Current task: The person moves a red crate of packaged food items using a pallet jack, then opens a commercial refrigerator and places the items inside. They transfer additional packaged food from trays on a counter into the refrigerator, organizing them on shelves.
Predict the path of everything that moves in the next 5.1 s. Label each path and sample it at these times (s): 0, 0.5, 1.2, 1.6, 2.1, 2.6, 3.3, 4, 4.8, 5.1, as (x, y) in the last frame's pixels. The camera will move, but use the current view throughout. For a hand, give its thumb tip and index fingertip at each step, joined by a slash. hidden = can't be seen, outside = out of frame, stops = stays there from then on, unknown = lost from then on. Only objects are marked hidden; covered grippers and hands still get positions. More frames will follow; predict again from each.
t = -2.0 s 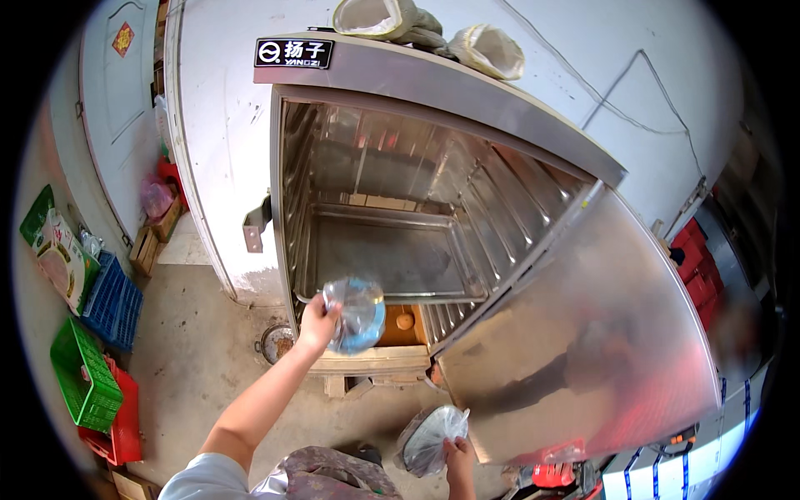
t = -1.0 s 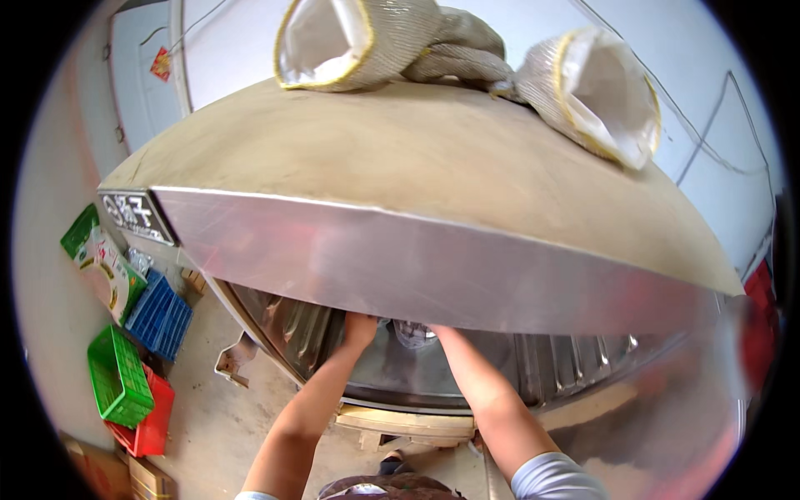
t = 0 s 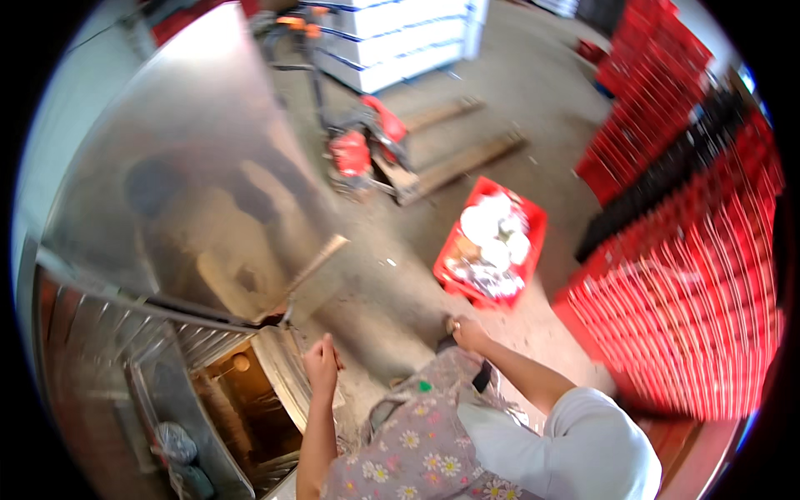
bagged container with yellow valve: hidden (506, 255) (492, 275) (494, 266) (476, 260) (465, 242) (251, 393) (141, 406) hidden hidden
bagged steel lunch pot: hidden (517, 276) (511, 271) (507, 283) (510, 277) (520, 261) (400, 273) (168, 356) hidden hidden
left hand: (328, 336)/(337, 357) (473, 291)/(470, 299) (480, 285)/(481, 281) (484, 293)/(485, 291) (465, 282)/(466, 283) (451, 262)/(455, 266) (254, 409)/(257, 401) (141, 415)/(146, 413) (172, 429)/(177, 431) (167, 426)/(173, 432)
right hand: (454, 329)/(455, 324) (530, 328)/(527, 331) (508, 283)/(517, 279) (510, 297)/(516, 299) (521, 297)/(522, 300) (538, 275)/(538, 276) (402, 247)/(412, 251) (155, 335)/(155, 331) (139, 366)/(132, 367) (141, 376)/(131, 378)

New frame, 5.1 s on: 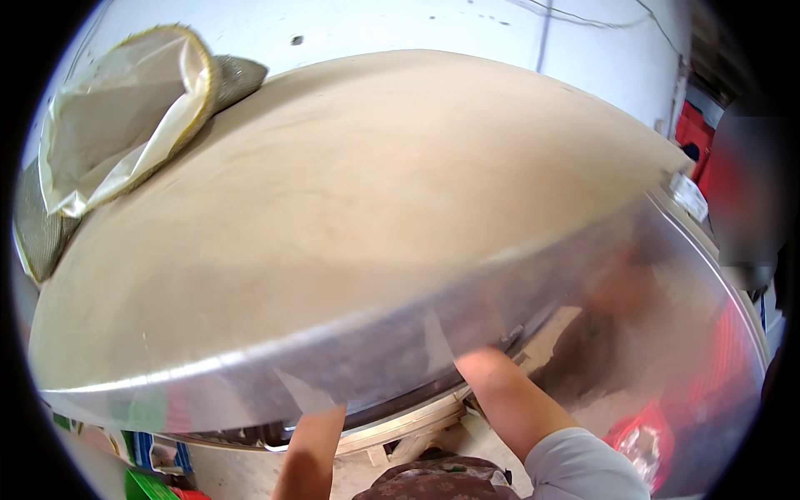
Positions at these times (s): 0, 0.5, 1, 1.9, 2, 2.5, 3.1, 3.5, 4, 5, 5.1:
bagged orange lunch box: outside outside outside outside outside outside outside outside outside (295, 407) (297, 401)
bagged cream container with handle: hidden hidden outside outside outside outside outside outside outside (421, 472) (409, 450)
left hand: (348, 314)/(341, 312) (410, 422)/(403, 403) outside outside outside outside outside outside outside (308, 412)/(299, 415) (312, 405)/(303, 411)
right hand: (412, 291)/(406, 273) (477, 488)/(495, 476) outside outside outside outside outside outside outside (454, 460)/(453, 461) (440, 434)/(440, 435)

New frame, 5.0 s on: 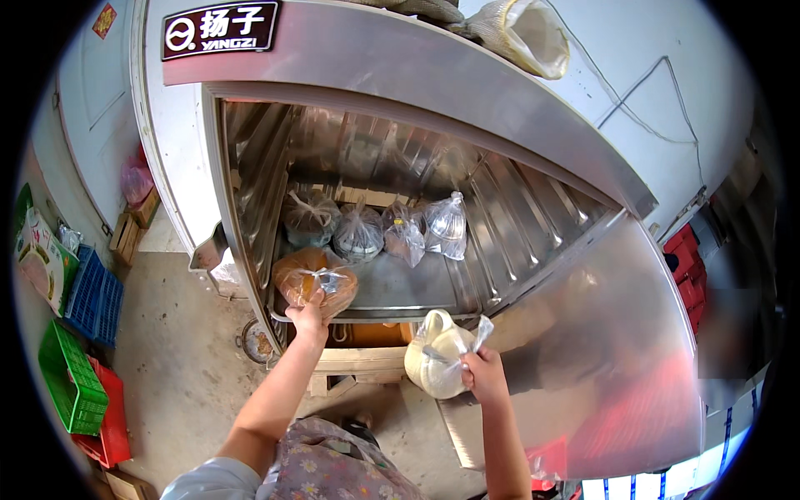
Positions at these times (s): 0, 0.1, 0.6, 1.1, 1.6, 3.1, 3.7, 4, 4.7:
bagged cream container with handle: (440, 357) (437, 333) (402, 281) (384, 287) (381, 280) hidden hidden hidden hidden
left hand: (320, 292)/(301, 297) (324, 289)/(305, 295) (319, 294)/(321, 295) (317, 303)/(316, 310) (311, 309)/(301, 312) outside outside outside outside
right hand: (463, 357)/(462, 358) (459, 330)/(458, 331) (405, 274)/(408, 276) (368, 271)/(374, 275) (388, 285)/(390, 283) outside outside stops

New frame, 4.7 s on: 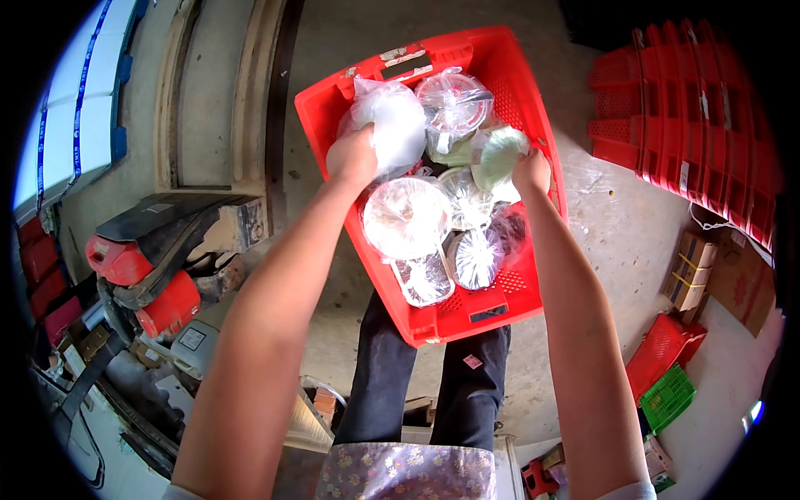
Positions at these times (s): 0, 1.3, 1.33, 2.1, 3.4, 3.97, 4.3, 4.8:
large steel container in white bag: (388, 127) outside outside outside outside stops
bagged pale green container: (502, 161) (528, 490) (528, 488) outside outside outside outside outside
left hand: (372, 148)/(373, 133) outside outside outside outside outside stops
right hand: (521, 154)/(530, 156) (580, 451)/(587, 429) (578, 454)/(584, 429) outside outside outside outside outside

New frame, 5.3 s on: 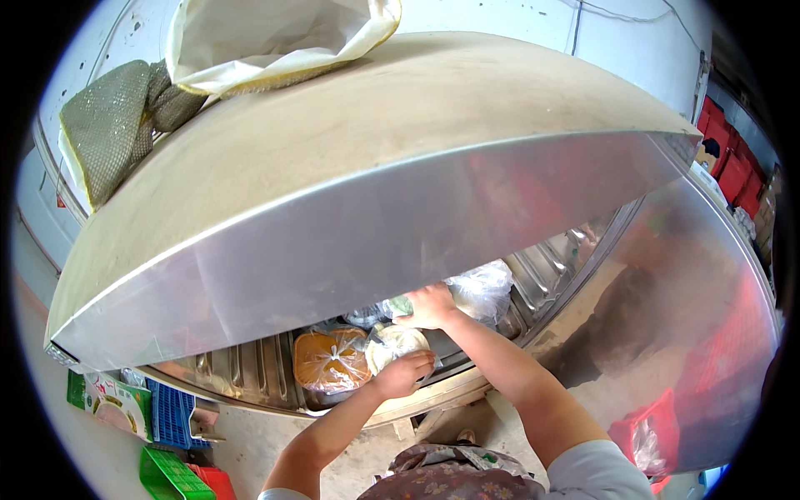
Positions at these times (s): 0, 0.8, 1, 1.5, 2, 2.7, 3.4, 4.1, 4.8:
bagged pale green container: (402, 305) (414, 299) (416, 298) (423, 294) (436, 309) (430, 306) (447, 324) hidden hidden
left hand: (418, 382)/(434, 369) (425, 383)/(432, 358) (424, 385)/(433, 362) (411, 387)/(427, 370) (400, 393)/(418, 381) (429, 328)/(417, 290) (459, 420)/(462, 395) (542, 499)/(554, 488) (638, 495)/(643, 489)
right hand: (400, 320)/(400, 290) (385, 317)/(385, 285) (382, 311)/(388, 280) (387, 315)/(385, 293) (380, 316)/(378, 300) (486, 448)/(502, 438) (495, 488)/(502, 480) outside outside

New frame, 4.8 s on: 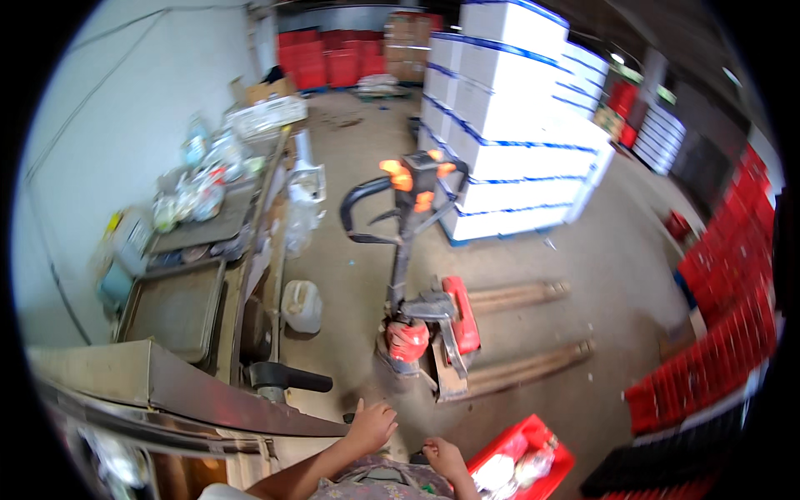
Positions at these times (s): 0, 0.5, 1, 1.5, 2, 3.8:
metal tray with three food bags: (206, 215) (206, 215) (206, 215) (206, 215) (206, 215) (193, 229)
left hand: (397, 426)/(396, 416) (447, 357)/(441, 354) (365, 360)/(362, 361) (317, 338)/(314, 345) (301, 294)/(300, 299) (185, 312)/(185, 313)
right hand: (427, 448)/(430, 442) (479, 367)/(477, 362) (476, 329)/(475, 325) (368, 285)/(370, 286) (354, 268)/(357, 271) (253, 215)/(258, 219)

